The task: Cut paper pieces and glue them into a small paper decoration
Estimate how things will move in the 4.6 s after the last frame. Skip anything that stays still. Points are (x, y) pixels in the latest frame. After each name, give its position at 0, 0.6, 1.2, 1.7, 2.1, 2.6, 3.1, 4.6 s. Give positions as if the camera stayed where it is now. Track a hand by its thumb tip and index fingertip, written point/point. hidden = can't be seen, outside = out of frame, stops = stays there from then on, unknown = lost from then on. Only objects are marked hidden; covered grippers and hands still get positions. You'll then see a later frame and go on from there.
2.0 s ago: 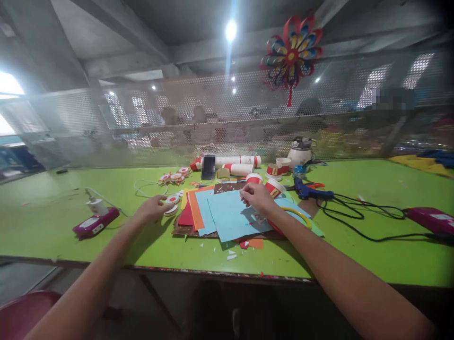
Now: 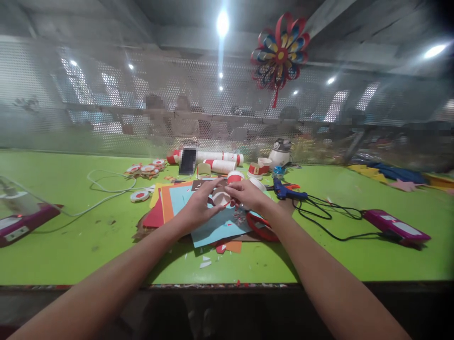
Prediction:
round white and red paper decoration: (221, 198) (224, 199) (221, 203) (216, 201) (215, 198) (213, 198) (213, 195) (204, 192)
blue hot glue gun: (287, 193) (287, 193) (287, 193) (289, 184) (291, 177) (294, 166) (240, 185) (245, 187)
left hand: (224, 206)/(225, 180) (226, 207)/(225, 188) (225, 211)/(222, 190) (222, 211)/(219, 194) (221, 208)/(219, 192) (220, 208)/(216, 192) (223, 205)/(216, 189) (218, 201)/(208, 184)
right hand: (225, 190)/(224, 199) (223, 192)/(229, 202) (237, 180)/(237, 179) unknown

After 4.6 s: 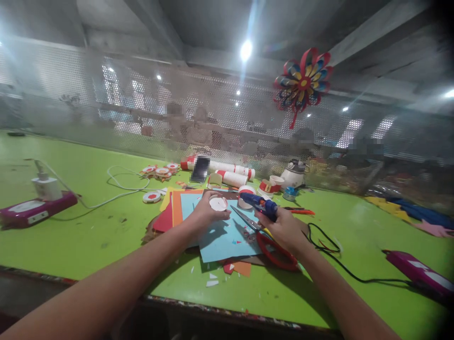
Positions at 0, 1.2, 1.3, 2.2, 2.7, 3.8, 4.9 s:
round white and red paper decoration: (218, 203) (215, 195) (216, 196) (222, 208) stops
blue hot glue gun: (261, 205) (261, 203) (260, 203) (253, 212) stops
left hand: (231, 215)/(222, 196) (213, 186)/(216, 185) (214, 187)/(216, 186) (220, 199)/(222, 199) (225, 199)/(229, 204) stops
right hand: (258, 213)/(258, 215) (255, 211)/(255, 211) (255, 211)/(255, 212) (253, 221)/(255, 227) (252, 224)/(252, 227) (253, 221)/(256, 229) (253, 222)/(255, 228)

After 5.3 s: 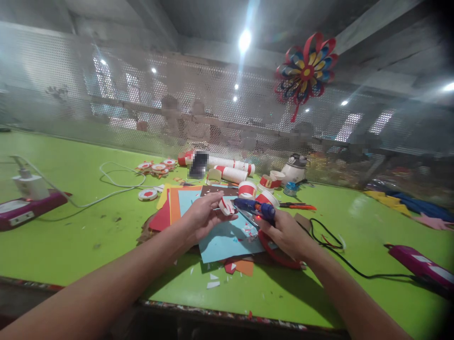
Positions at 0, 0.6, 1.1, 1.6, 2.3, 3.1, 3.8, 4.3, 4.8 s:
blue hot glue gun: (257, 208) (255, 209) (256, 209) (256, 208) (257, 207) (263, 202) (267, 200) (298, 191) hidden
right hand: (258, 217)/(262, 226) (255, 220)/(259, 227) (256, 219)/(260, 227) (256, 219)/(261, 228) (257, 219)/(260, 227) (263, 209)/(267, 218) (267, 205)/(266, 212) (288, 193)/(290, 201) unknown

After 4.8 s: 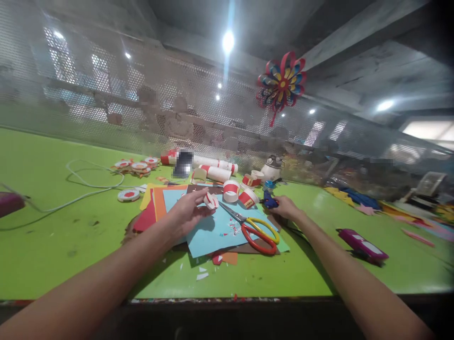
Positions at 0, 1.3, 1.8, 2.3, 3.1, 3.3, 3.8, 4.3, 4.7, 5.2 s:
round white and red paper decoration: (211, 201) (222, 211) (222, 213) (221, 211) (221, 209) (221, 210) (220, 211) (223, 213) (223, 213) (221, 206)
left hand: (211, 190)/(213, 194) (220, 203)/(221, 195) (222, 205)/(220, 197) (220, 203)/(219, 199) (219, 201)/(218, 196) (219, 202)/(218, 196) (219, 202)/(218, 196) (221, 203)/(224, 201) (222, 204)/(224, 202) (218, 197)/(220, 194)

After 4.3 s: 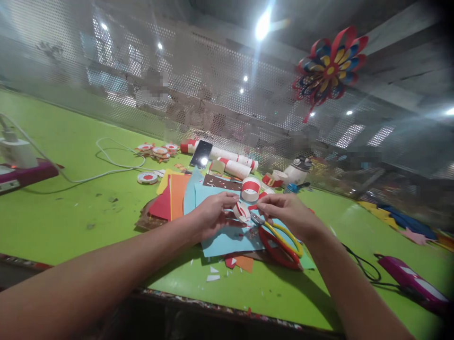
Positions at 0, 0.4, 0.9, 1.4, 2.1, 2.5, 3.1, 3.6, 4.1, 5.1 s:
round white and red paper decoration: (242, 212) (242, 212) (241, 204) (239, 199) (238, 199) (237, 196) (236, 192) (243, 208) stops
left hand: (242, 201)/(244, 199) (242, 201)/(244, 200) (238, 193)/(241, 191) (236, 186)/(238, 186) (235, 188)/(238, 186) (234, 184)/(238, 183) (231, 181)/(236, 181) (242, 195)/(245, 191) stops
right hand: (259, 206)/(260, 213) (257, 215)/(258, 219) (257, 210)/(260, 213) (247, 209)/(250, 213) (245, 211)/(244, 207) (247, 209)/(246, 205) (253, 203)/(254, 201) (253, 197)/(253, 203) (251, 198)/(252, 203) (250, 200)/(248, 205)

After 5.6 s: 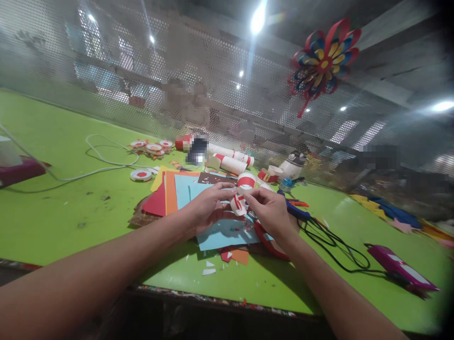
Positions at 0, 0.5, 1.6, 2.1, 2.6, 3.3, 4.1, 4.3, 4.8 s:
round white and red paper decoration: (239, 204) (239, 204) (238, 203) (234, 199) (235, 212) (243, 207) (234, 190) stops
blue hot glue gun: (296, 211) (296, 211) (296, 211) (296, 211) (296, 211) (296, 211) (296, 211) (296, 211) (297, 184)
left hand: (239, 192)/(239, 186) (239, 192)/(240, 186) (239, 191)/(240, 185) (231, 186)/(237, 190) (239, 193)/(246, 208) (239, 196)/(248, 194) (231, 184)/(236, 178) stops
right hand: (245, 195)/(244, 200) (246, 200)/(241, 200) (244, 201)/(241, 193) (257, 188)/(259, 198) (243, 203)/(241, 205) (251, 200)/(252, 206) (285, 201)/(283, 204) (299, 194)/(297, 197) (288, 207)/(287, 202)

